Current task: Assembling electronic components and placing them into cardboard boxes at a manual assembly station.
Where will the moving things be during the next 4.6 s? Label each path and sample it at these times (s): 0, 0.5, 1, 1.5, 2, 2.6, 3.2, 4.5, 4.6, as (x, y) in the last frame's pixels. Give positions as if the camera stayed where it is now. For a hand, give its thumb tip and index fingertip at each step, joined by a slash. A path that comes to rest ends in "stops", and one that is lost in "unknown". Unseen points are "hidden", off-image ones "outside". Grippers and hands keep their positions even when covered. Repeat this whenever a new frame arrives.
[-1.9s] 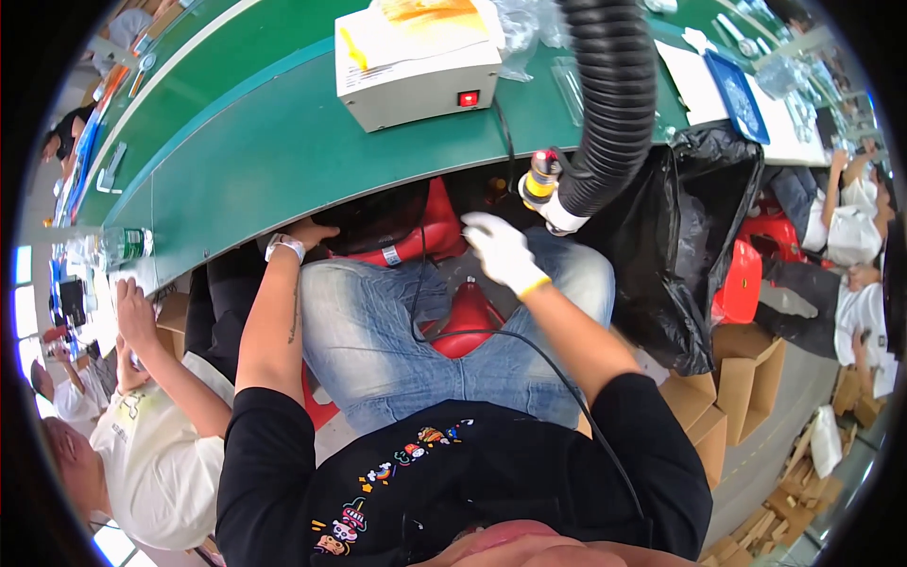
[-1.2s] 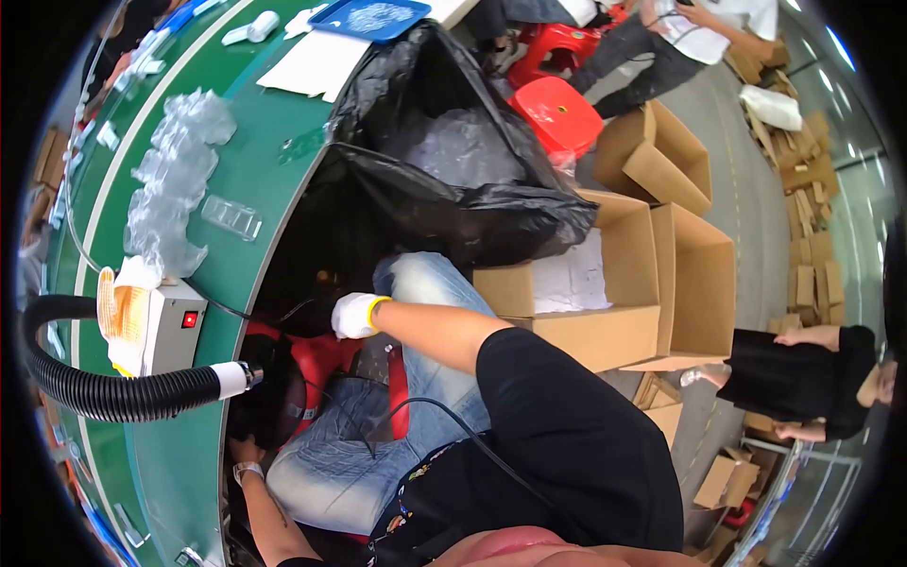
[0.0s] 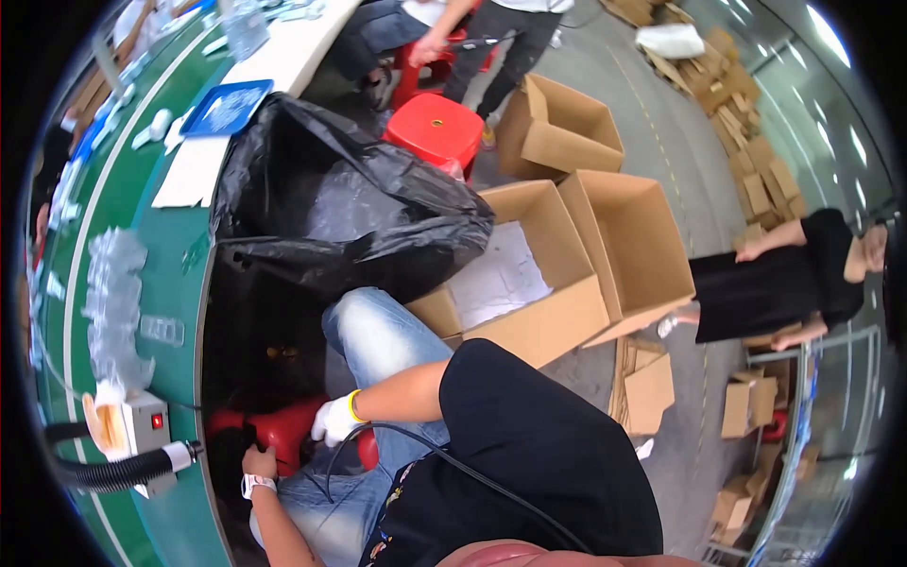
left hand: (269, 446)/(254, 439) (259, 450)/(247, 447) (262, 447)/(249, 443) (263, 451)/(258, 452) (263, 455)/(258, 456) (280, 436)/(278, 435) (222, 444)/(240, 457) (272, 426)/(284, 434) (269, 425)/(282, 429)
right hand: (328, 443)/(314, 438) (329, 431)/(320, 424) (330, 431)/(325, 424) (334, 438)/(332, 433) (323, 428)/(320, 425) (293, 332)/(298, 338) (170, 347)/(151, 319) stops

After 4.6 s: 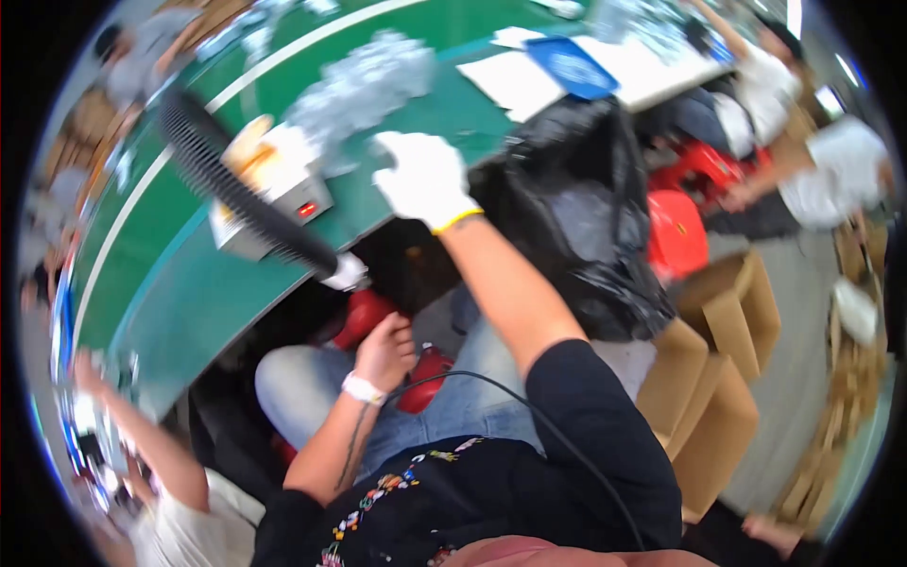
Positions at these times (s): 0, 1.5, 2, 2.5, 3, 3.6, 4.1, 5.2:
left hand: (387, 312)/(393, 326) (225, 291)/(200, 275) (221, 298)/(197, 285) (271, 362)/(265, 358) (293, 345)/(291, 346) (289, 354)/(292, 357) (273, 347)/(268, 351) (277, 360)/(277, 358)
right hand: (384, 172)/(385, 145) (392, 166)/(402, 139) (388, 170)/(396, 145) (443, 195)/(451, 176) (302, 344)/(295, 325) (310, 349)/(301, 329) (345, 321)/(339, 313) (433, 290)/(432, 279)

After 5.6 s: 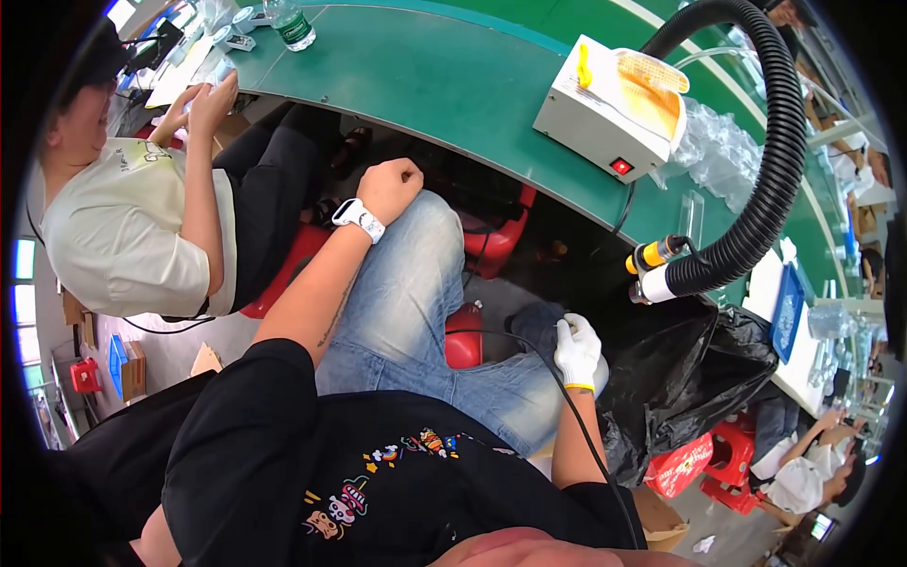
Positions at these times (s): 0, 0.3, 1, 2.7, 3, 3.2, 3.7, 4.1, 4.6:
left hand: (419, 177)/(418, 177) (414, 181)/(411, 181) (413, 180)/(416, 181) (408, 210)/(410, 211) (109, 329)/(115, 322) (147, 312)/(154, 313) (165, 276)/(170, 286) (160, 280)/(161, 283) (139, 292)/(142, 294)
right hand: (562, 321)/(568, 317) (554, 305)/(558, 300) (543, 315)/(541, 314) (698, 220)/(710, 204) (698, 214)/(715, 202) (696, 211)/(714, 198) (712, 206)/(728, 208) stops

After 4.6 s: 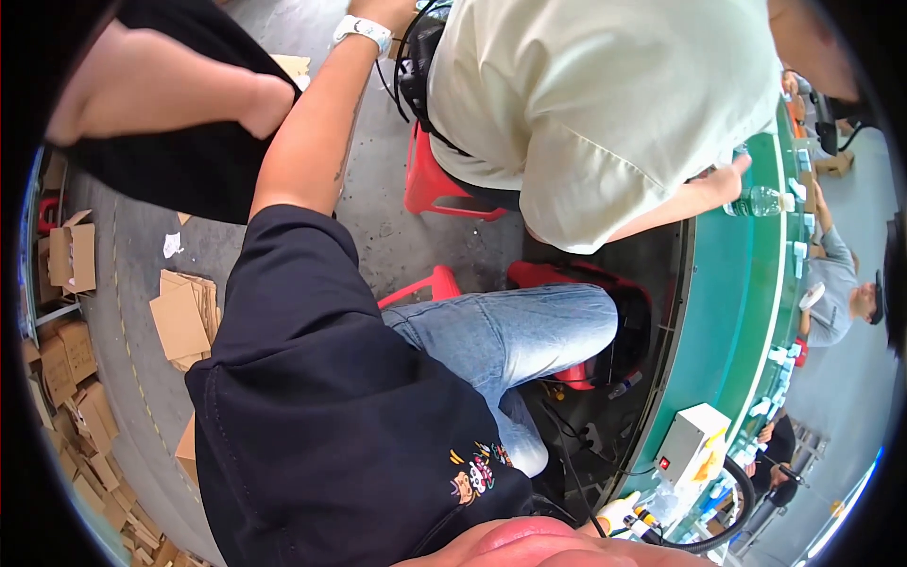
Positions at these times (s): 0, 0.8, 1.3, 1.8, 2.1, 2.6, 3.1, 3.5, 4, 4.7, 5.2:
clear plastic cover: hidden hidden hidden hidden hidden (602, 501) (596, 471) (570, 465) hidden hidden hidden
left hand: outside (678, 391)/(692, 379) (601, 439)/(594, 439) (596, 474)/(595, 468) (637, 422)/(643, 421) (581, 464)/(573, 465) (596, 464)/(586, 471) (563, 469)/(578, 463) (654, 439)/(677, 434) (680, 431)/(712, 405) (675, 434)/(713, 408)
right hand: (639, 493)/(643, 500) (628, 486)/(629, 496) (641, 502)/(641, 501) (633, 492)/(632, 495) (632, 486)/(639, 491) (587, 513)/(594, 506) (585, 470)/(600, 468) (570, 458)/(581, 460) (627, 507)/(631, 515) (633, 496)/(632, 489) (641, 509)/(636, 500)

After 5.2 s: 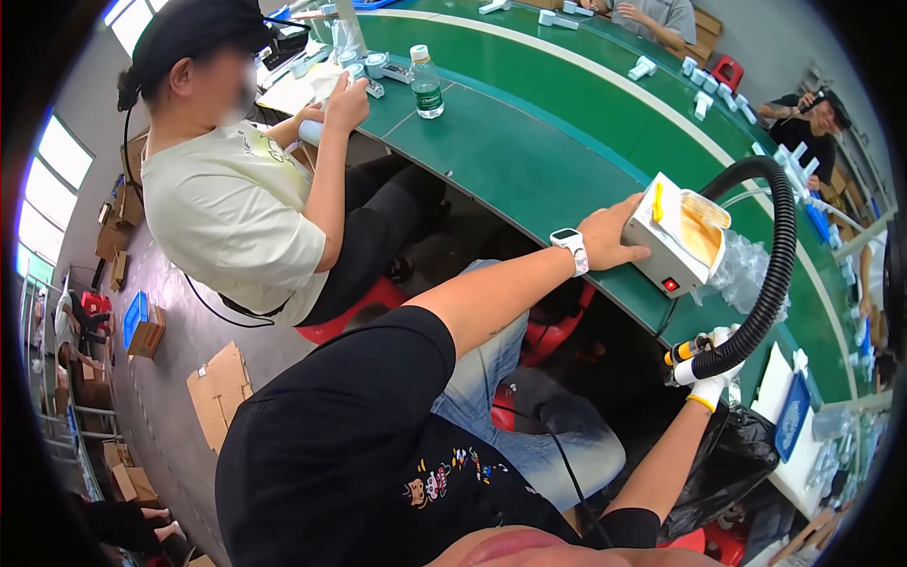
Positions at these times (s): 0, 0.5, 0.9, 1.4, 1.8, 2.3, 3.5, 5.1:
clear plastic cover: hidden hidden (730, 333) (723, 321) (724, 324) (722, 321) (732, 339) (592, 428)
light blue handheld fan: hidden hidden hidden hidden hidden hidden (551, 146) (633, 369)
left hand: (646, 253)/(640, 190) (632, 246)/(623, 218) (628, 221)/(617, 188) (623, 226)/(616, 192) (626, 236)/(625, 187) (625, 244)/(620, 197) (632, 258)/(637, 213) (643, 344)/(654, 347)
right hand: (748, 331)/(730, 333) (723, 316)/(722, 327) (711, 325)/(726, 324) (709, 314)/(724, 315) (710, 316)/(723, 321) (708, 314)/(722, 320) (720, 329)/(732, 326) (571, 435)/(603, 412)

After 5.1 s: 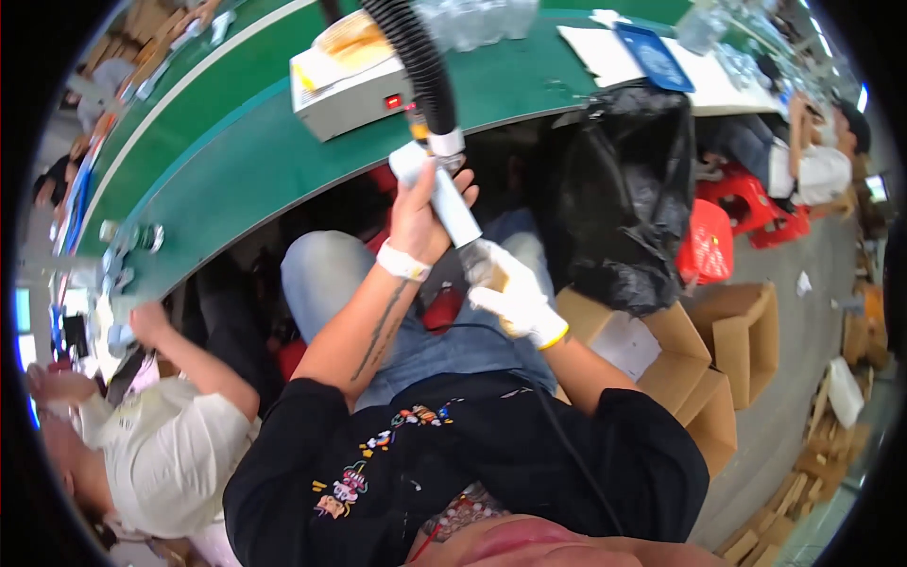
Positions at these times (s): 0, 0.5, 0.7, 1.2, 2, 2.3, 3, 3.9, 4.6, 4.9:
clear plastic cover: (476, 264) (449, 265) (451, 260) (449, 265) (445, 274) (417, 212) (408, 208) hidden hidden hidden
light blue handheld fan: (439, 194) (417, 204) (441, 207) (381, 213) (413, 266) (388, 223) (373, 214) (234, 99) (261, 78) (261, 78)
left hand: (412, 175)/(429, 163) (420, 177)/(401, 161) (440, 200)/(411, 176) (369, 218)/(373, 185) (416, 289)/(392, 233) (370, 232)/(355, 199) (361, 226)/(352, 204) (247, 101)/(229, 82) (267, 190)/(247, 169) (268, 183)/(247, 163)
right hand: (468, 289)/(468, 244) (443, 288)/(445, 244) (439, 258)/(442, 221) (434, 250)/(406, 222) (449, 309)/(436, 280) (432, 258)/(429, 196) (478, 190)/(450, 194) (463, 101)/(469, 88) (388, 273)/(382, 249) (358, 326)/(341, 309)

